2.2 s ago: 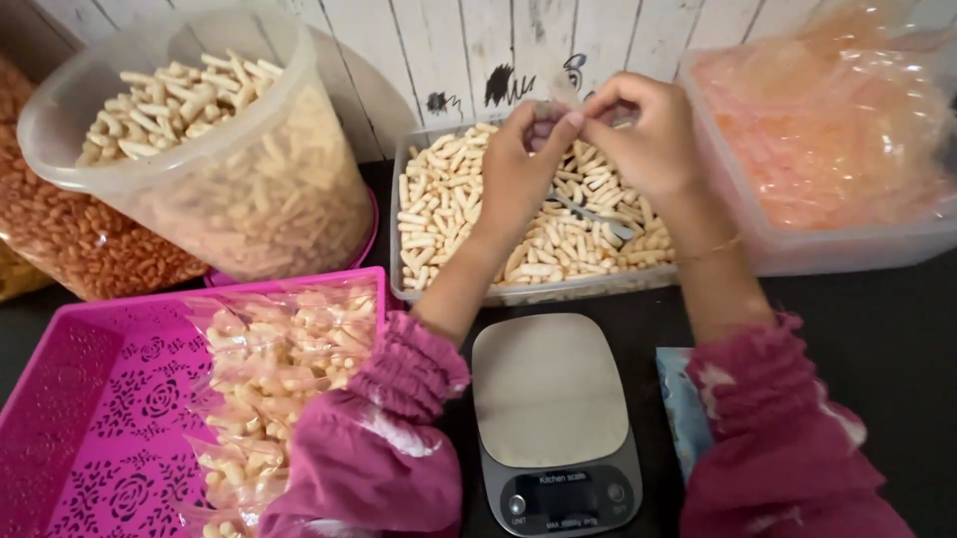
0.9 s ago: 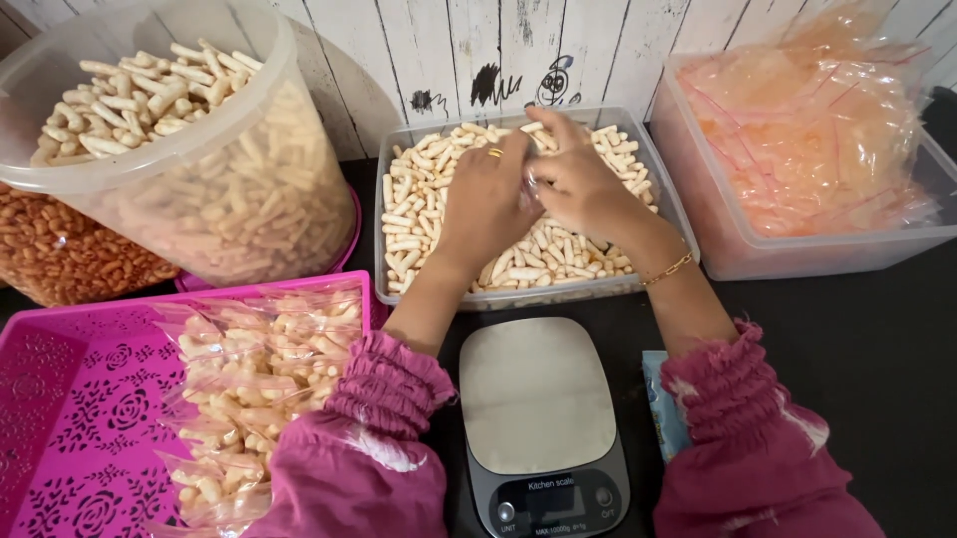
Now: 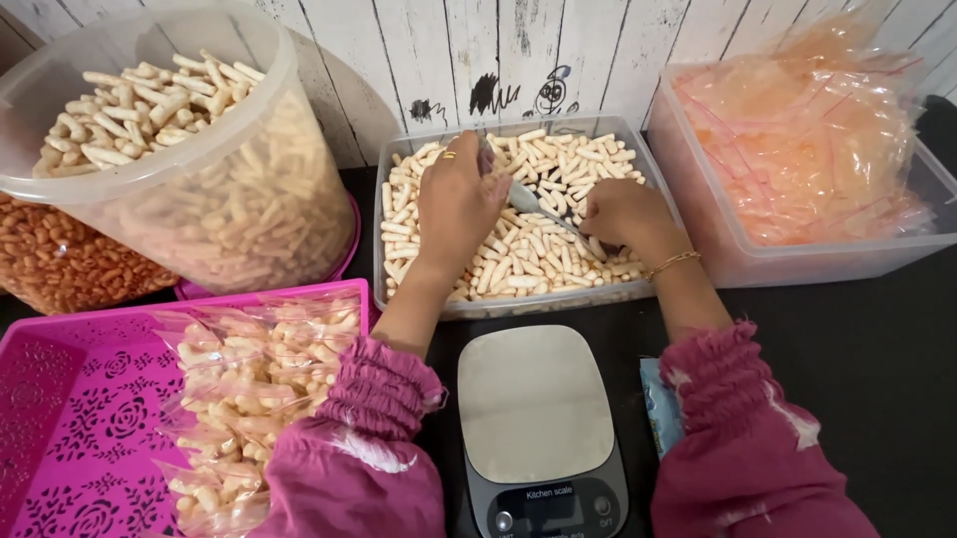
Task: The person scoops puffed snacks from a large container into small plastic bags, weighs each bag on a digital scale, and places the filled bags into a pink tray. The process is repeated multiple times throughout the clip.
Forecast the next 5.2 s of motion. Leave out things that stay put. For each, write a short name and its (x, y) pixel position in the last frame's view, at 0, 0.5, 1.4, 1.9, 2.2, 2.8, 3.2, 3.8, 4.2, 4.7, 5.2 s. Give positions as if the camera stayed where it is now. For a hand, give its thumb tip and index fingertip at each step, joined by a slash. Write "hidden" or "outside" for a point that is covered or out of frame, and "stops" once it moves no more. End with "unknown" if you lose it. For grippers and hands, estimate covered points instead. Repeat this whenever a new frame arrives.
metal spoon: (556, 218) (555, 215) (569, 184) (571, 188) (560, 188) (550, 159) (516, 169) (592, 168) (558, 190) (578, 153) (542, 135)
small clear zip bag: (487, 161) (495, 171) (494, 180) (492, 177) (476, 178) (500, 198) (500, 187) (468, 170) (466, 170) (466, 177) (486, 183)
left hand: (510, 185)/(489, 168) (505, 187)/(489, 171) (500, 191)/(486, 172) (494, 199)/(485, 179) (478, 197)/(468, 178) (510, 209)/(492, 189) (529, 191)/(514, 188) (493, 178)/(471, 164) (487, 178)/(467, 167) (476, 182)/(465, 172) (511, 187)/(486, 183)
right hand: (586, 228)/(591, 226) (577, 232)/(581, 227) (591, 183)/(587, 177) (605, 147)/(589, 161) (607, 151)/(588, 167) (595, 108)/(582, 127) (526, 146)/(522, 158) (623, 121)/(619, 141) (586, 164)/(570, 175) (656, 115)/(634, 127) (595, 97)/(573, 116)

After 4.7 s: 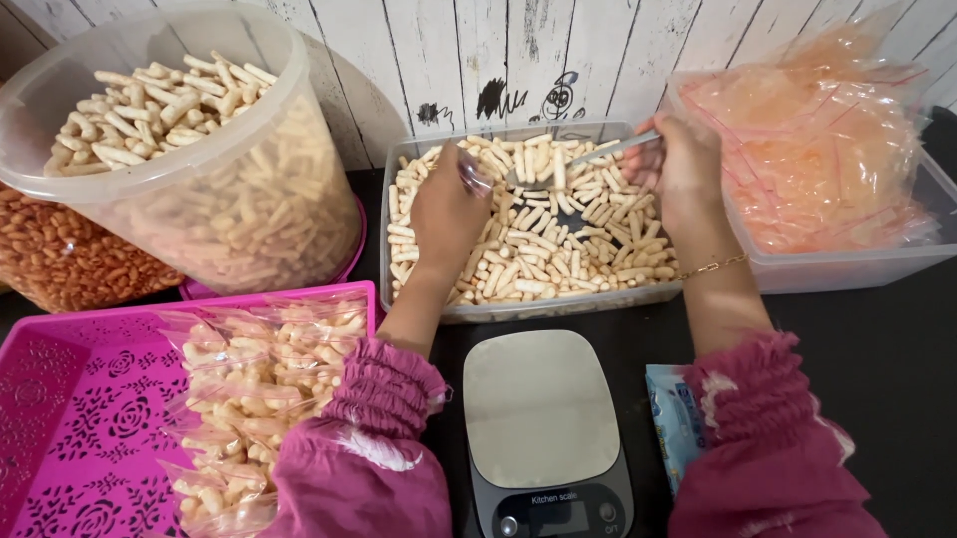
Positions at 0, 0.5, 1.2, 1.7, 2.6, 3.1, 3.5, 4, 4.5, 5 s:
metal spoon: (586, 157) (554, 138) (575, 126) (548, 149) (589, 173) (580, 174) (563, 151) (609, 112) (579, 200) (573, 181)
small clear zip bag: (474, 179) (494, 186) (495, 183) (495, 186) (476, 176) (475, 177) (489, 187) (496, 205) (510, 206) (458, 172)
left hand: (483, 184)/(473, 174) (518, 190)/(494, 185) (532, 184)/(507, 172) (536, 190)/(514, 169) (501, 179)/(479, 167) (501, 181)/(480, 170) (501, 192)/(482, 176) (496, 161)/(520, 149) (495, 150)/(529, 143) (498, 167)/(471, 153)
right hand: (664, 120)/(642, 132) (607, 101)/(585, 120) (648, 90)/(619, 103) (603, 108)/(581, 124) (633, 143)/(615, 155) (642, 149)/(621, 160) (634, 114)/(612, 125) (680, 71)/(652, 90) (601, 189)/(588, 192) (607, 156)/(595, 160)

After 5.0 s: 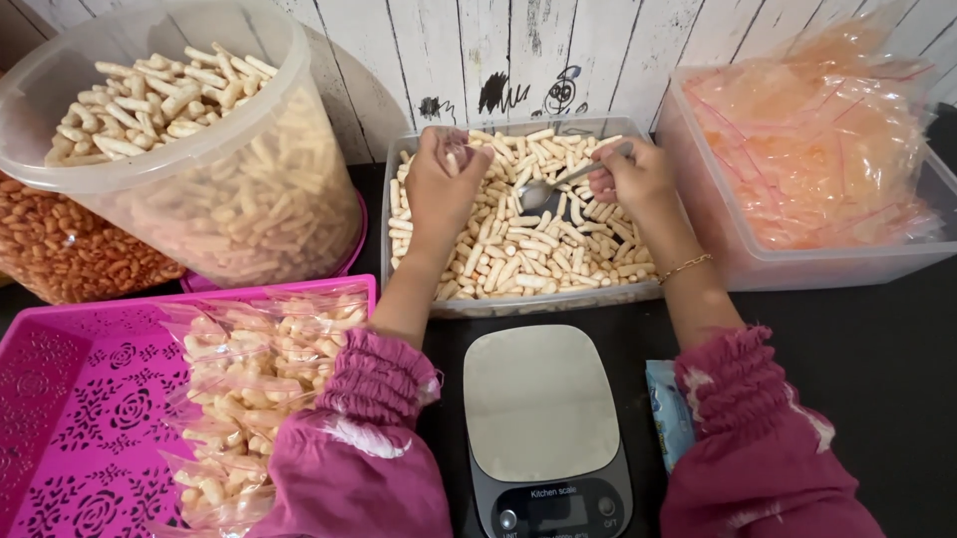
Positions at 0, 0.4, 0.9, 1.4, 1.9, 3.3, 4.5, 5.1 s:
metal spoon: (574, 175) (570, 184) (574, 153) (550, 139) (611, 105) (557, 226) stops
small clear zip bag: (459, 164) (478, 177) (480, 177) (494, 183) (503, 190) (536, 202) (521, 423) (521, 429)
left hand: (500, 160)/(473, 146) (498, 188)/(478, 167) (493, 190)/(476, 172) (521, 189)/(496, 178) (506, 154)/(522, 156) (541, 176)/(536, 172) (405, 333)/(422, 314) (423, 370)/(431, 343)
right hand: (609, 150)/(597, 153) (610, 164)/(593, 170) (645, 122)/(626, 131) (598, 103)/(576, 121) (678, 64)/(652, 79) (541, 169)/(540, 155) (539, 378)/(527, 363) (572, 368)/(571, 347)

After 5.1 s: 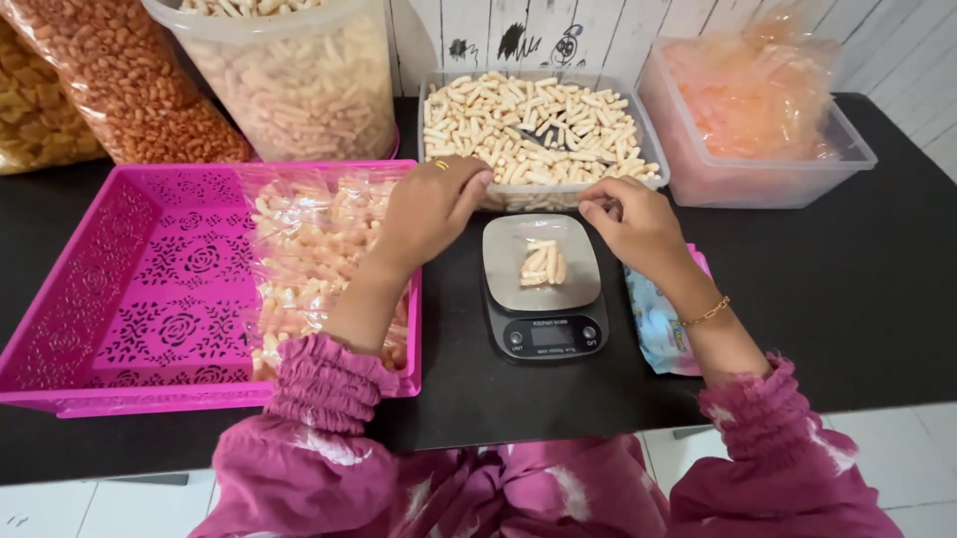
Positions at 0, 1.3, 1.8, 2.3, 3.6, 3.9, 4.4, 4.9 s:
small clear zip bag: (541, 260) (514, 235) (405, 238) (239, 326) (291, 325) hidden hidden hidden
left hand: (488, 179)/(489, 171) (509, 214)/(516, 200) (318, 150)/(313, 102) (243, 333)/(250, 314) (202, 250)/(228, 251) (512, 110)/(493, 117) (740, 142)/(714, 117) (707, 115)/(698, 90)
right hand: (583, 208)/(582, 198) (530, 215)/(529, 207) (429, 210)/(429, 197) (251, 304)/(249, 294) (401, 272)/(395, 263) (613, 186)/(609, 167) (750, 102)/(754, 100) (714, 86)/(720, 90)

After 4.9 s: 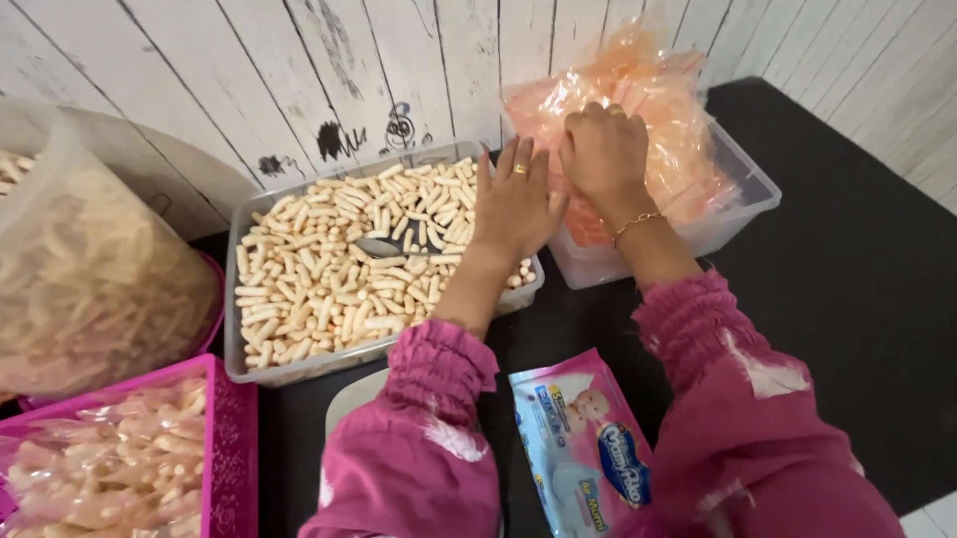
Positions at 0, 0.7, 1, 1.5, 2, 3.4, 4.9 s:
small clear zip bag: hidden (510, 123) (352, 171) (303, 191) (291, 212) (307, 214) (328, 234)
left hand: (559, 188)/(545, 153) (504, 126)/(499, 109) (328, 135)/(362, 130) (306, 201)/(319, 207) (303, 221)/(310, 225) (309, 237)/(315, 226) (354, 260)/(324, 232)
right hand: (567, 139)/(576, 139) (517, 105)/(521, 115) (347, 174)/(339, 182) (320, 204)/(322, 199) (307, 233)/(305, 210) (323, 225)/(316, 214) (325, 262)/(315, 256)

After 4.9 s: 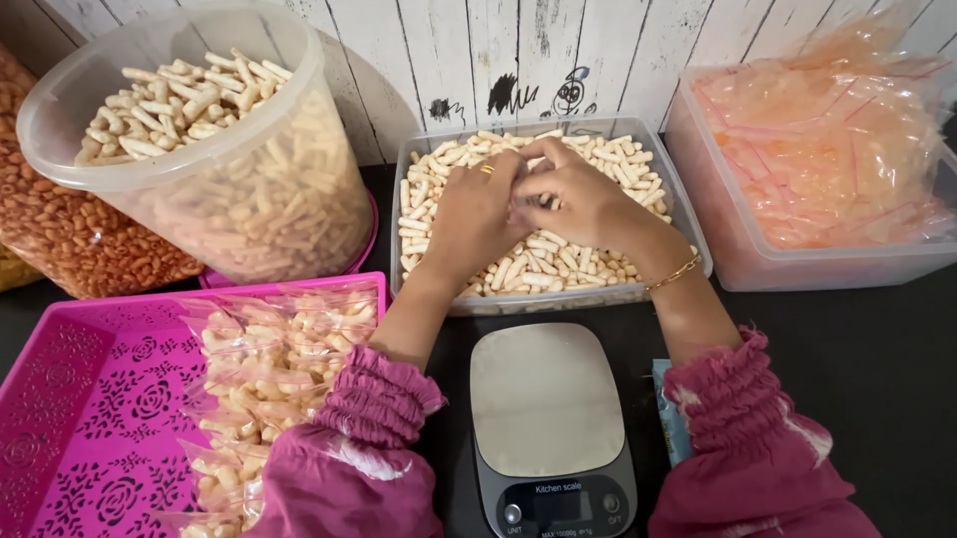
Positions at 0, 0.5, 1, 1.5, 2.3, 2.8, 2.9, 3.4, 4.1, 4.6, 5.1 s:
metal spoon: (547, 202) (558, 211) (569, 220) (576, 198) (564, 193) (570, 213) (585, 194) (585, 178) (584, 149) (548, 136) (621, 140)
small clear zip bag: (525, 185) (516, 193) (476, 169) (452, 159) (431, 161) (459, 170) (459, 170) (486, 196) (481, 191) stops
left hand: (535, 216)/(519, 183) (526, 219)/(524, 186) (506, 174)/(473, 162) (487, 154)/(450, 151) (463, 142)/(433, 150) (492, 172)/(465, 162) (491, 175)/(465, 165) (496, 208)/(486, 197) (499, 212)/(480, 195) (516, 195)/(486, 183) (503, 199)/(485, 182)
right hand: (524, 212)/(510, 204) (516, 197)/(517, 208) (590, 235)/(595, 227) (598, 211)/(600, 206) (582, 141)/(582, 155) (577, 166)/(578, 173) (599, 147)/(604, 158) (599, 155)/(600, 164) (629, 117)/(619, 129) (592, 97)/(578, 130) (660, 98)/(656, 114)

